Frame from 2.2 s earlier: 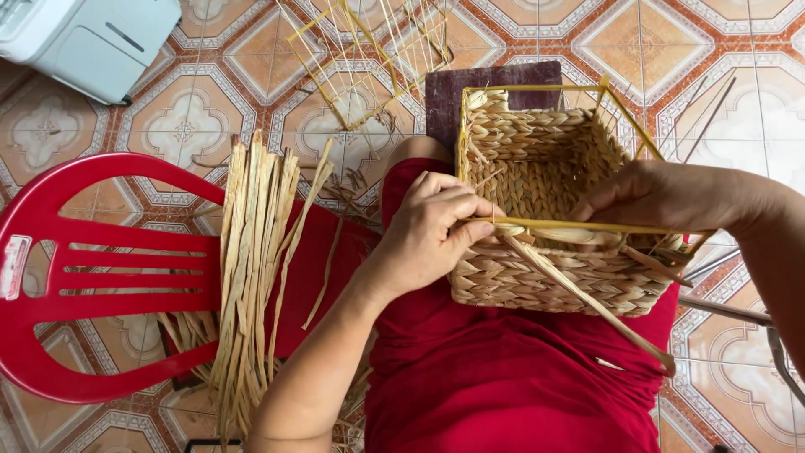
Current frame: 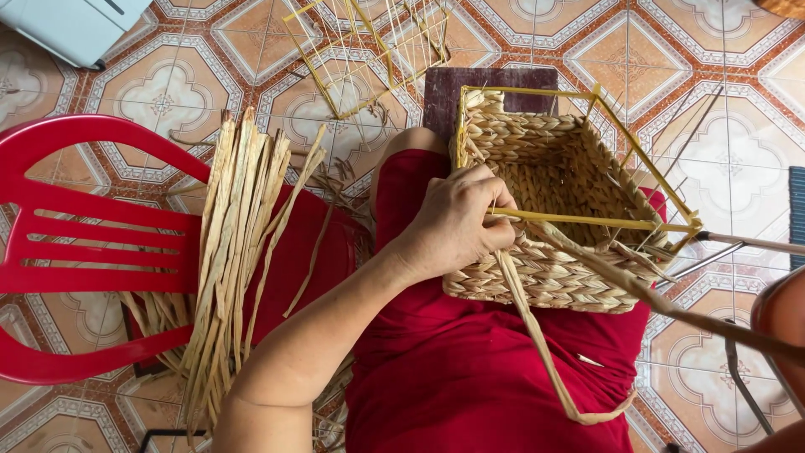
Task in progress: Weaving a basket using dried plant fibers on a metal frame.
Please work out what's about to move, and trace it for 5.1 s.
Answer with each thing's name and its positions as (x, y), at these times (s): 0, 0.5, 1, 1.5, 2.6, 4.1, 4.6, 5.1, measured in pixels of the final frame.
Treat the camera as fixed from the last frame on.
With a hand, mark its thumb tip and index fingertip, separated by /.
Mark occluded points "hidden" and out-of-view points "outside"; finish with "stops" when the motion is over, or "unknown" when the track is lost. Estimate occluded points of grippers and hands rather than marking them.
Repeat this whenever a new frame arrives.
long kinked dried fiber strand: (541, 342) (542, 343) (555, 341) (555, 341) (555, 341) (639, 319) (530, 85) (493, 81)
shorter dried fiber strand: (642, 292) (545, 244) (522, 234) (573, 248) (515, 163) (489, 117) stops
left hand: (506, 227)/(500, 219) (505, 226)/(494, 218) (489, 199)/(518, 198) (502, 211)/(520, 211) (478, 184)/(483, 181) (531, 226)/(522, 193) (531, 207)/(531, 177) (528, 187)/(501, 180)
right hand: (747, 318)/(733, 298) (579, 289)/(584, 276) (564, 263)/(576, 258) (552, 246)/(536, 208) (546, 236)/(524, 209) (542, 207)/(551, 196) (525, 169)/(528, 87) (491, 48)/outside

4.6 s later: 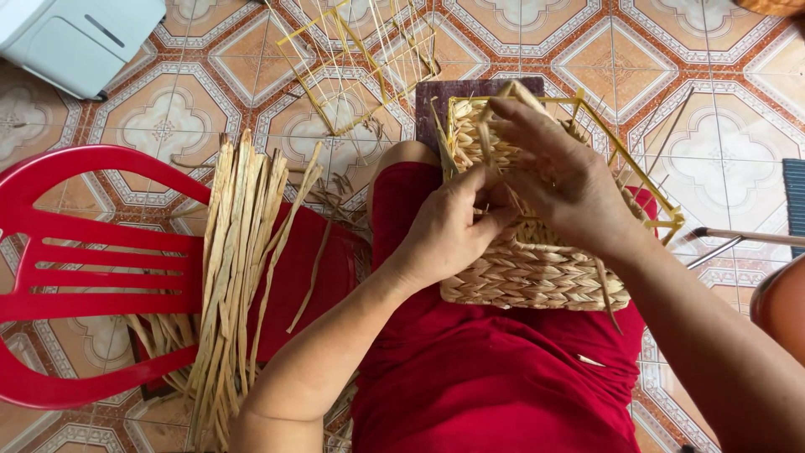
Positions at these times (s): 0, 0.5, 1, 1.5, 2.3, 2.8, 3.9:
long kinked dried fiber strand: (509, 94) (474, 93) (500, 103) (546, 78) (558, 91) (600, 141) (624, 154)
left hand: (515, 214)/(514, 185) (511, 195)/(484, 189) (501, 175)/(478, 151) (505, 230)/(494, 192) (515, 230)/(500, 217) (520, 231)/(517, 217) (487, 224)/(499, 203)
right hand: (505, 178)/(502, 100) (463, 64)/(459, 19) (511, 214)/(500, 198) (517, 188)/(510, 181) (537, 156)/(549, 127) (541, 229)/(545, 202) (531, 241)/(543, 228)

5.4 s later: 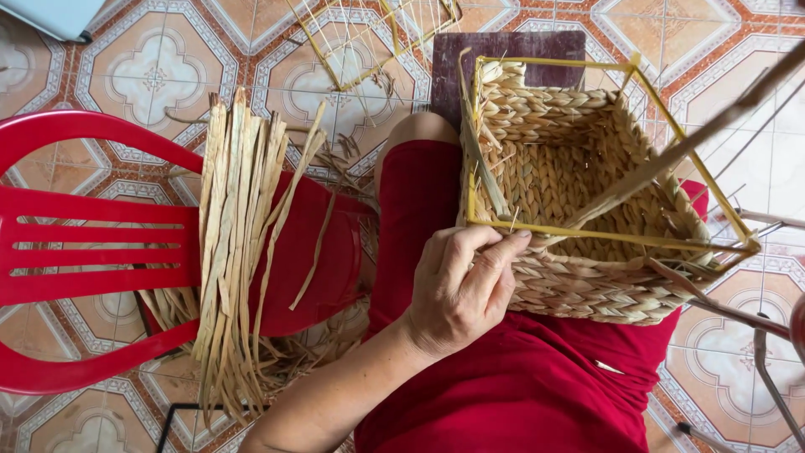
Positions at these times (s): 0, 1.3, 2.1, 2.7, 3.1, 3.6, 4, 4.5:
woven basket on yellow metal frame: (585, 195) (576, 185) (580, 186) (596, 194) (586, 192) (599, 193) (596, 193) (615, 196)
long kinked dried fiber strand: (667, 160) (561, 259) (567, 258) (532, 264) (458, 331) (454, 338) (407, 321) (470, 167)
left hand: (507, 254)/(520, 230) (512, 259)/(526, 245) (515, 259)/(526, 245) (534, 271)/(517, 277) (367, 417)/(378, 390) (567, 275)/(574, 251) (512, 309)/(513, 279) (582, 267)/(571, 123)
right hand: (636, 118)/(613, 120) (543, 190)/(559, 185) (530, 230)/(519, 237) (549, 235)/(529, 229) (567, 228)/(538, 206) (539, 268)/(550, 199) (536, 256)/(535, 215) (546, 253)/(544, 220)

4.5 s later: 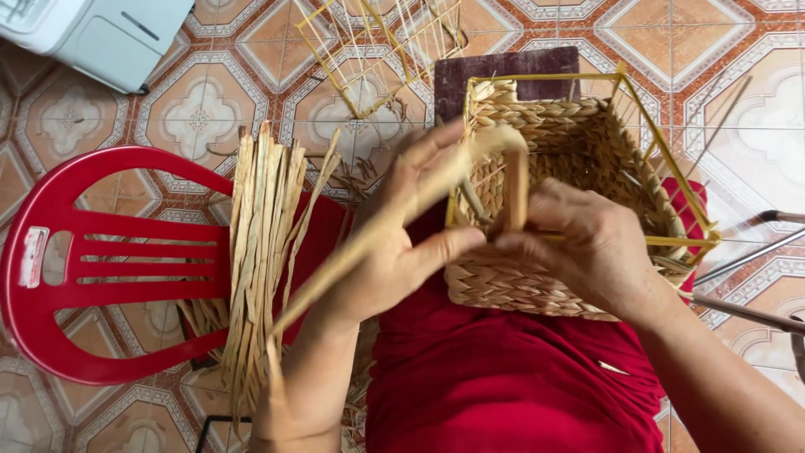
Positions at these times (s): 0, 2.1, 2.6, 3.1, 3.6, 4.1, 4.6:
woven basket on yellow metal frame: (569, 199) (541, 190) (508, 177) (500, 173) (505, 177) (531, 174) (545, 185)
long kinked dried fiber strand: (434, 182) (619, 119) (619, 119) (619, 119) (619, 119) (633, 148) (658, 212)
black-handled metal scissors: hidden hidden (572, 227) (520, 199) (497, 272) (448, 280) (432, 277)
left hand: (487, 257)/(470, 139) (389, 233)/(396, 222) (415, 238)/(415, 225) (412, 238)/(404, 222) (373, 199)/(381, 187) (437, 199)/(460, 199) (450, 217)/(470, 213)

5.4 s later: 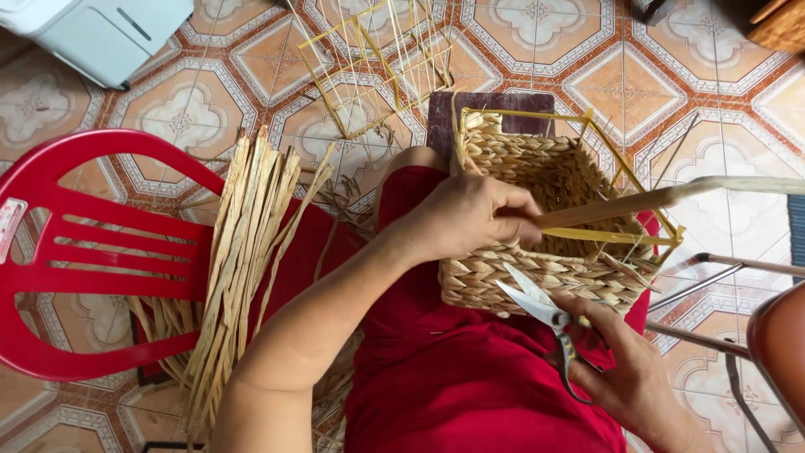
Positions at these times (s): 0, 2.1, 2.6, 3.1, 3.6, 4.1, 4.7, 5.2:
long tapered dried fiber strand: hidden hidden (233, 264) (266, 223) (652, 341) (724, 329) (687, 332) (672, 312)
left hand: (535, 231)/(536, 212) (498, 275)/(485, 221) (245, 255)/(232, 248) (257, 252)/(268, 245) (508, 362)/(510, 343) (609, 288)/(615, 272) (582, 278)/(590, 261) (575, 262)/(562, 261)

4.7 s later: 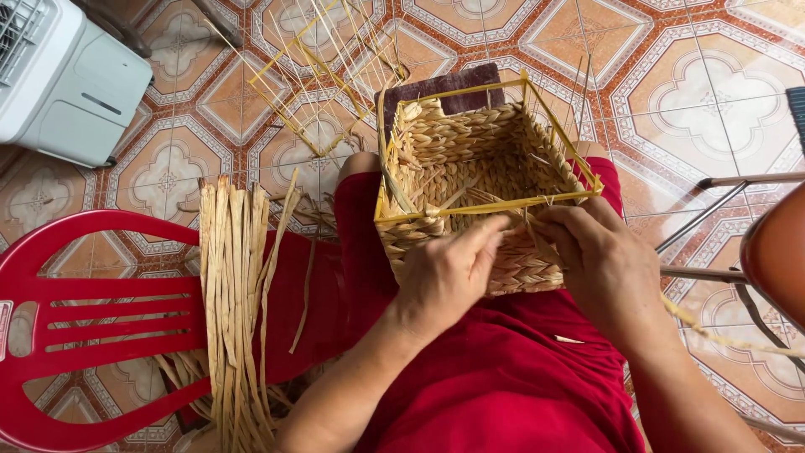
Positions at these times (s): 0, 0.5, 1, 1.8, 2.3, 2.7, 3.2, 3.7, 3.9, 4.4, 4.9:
long tapered dried fiber strand: (616, 271) (605, 251) (606, 241) (609, 244) (615, 250) (610, 254) (600, 223) (610, 287) (611, 285) (591, 273) (677, 186)
left hand: (503, 240)/(507, 221) (499, 224)/(488, 226) (445, 245)/(430, 247) (434, 265)/(421, 270) (582, 296)/(574, 269) (537, 225)/(551, 215) (557, 206)/(553, 208) (563, 216)/(576, 203) (564, 219)/(576, 208) (561, 214)/(563, 207) (571, 241)/(566, 229)
right hand: (543, 235)/(548, 218) (578, 238)/(594, 228) (579, 243)/(589, 228) (565, 244)/(567, 231) (568, 270)/(577, 243) (587, 245)/(586, 207) (580, 248)/(587, 223) (681, 233)/(691, 229) (622, 243)/(634, 226) (581, 282)/(598, 271) (620, 205)/(639, 200)

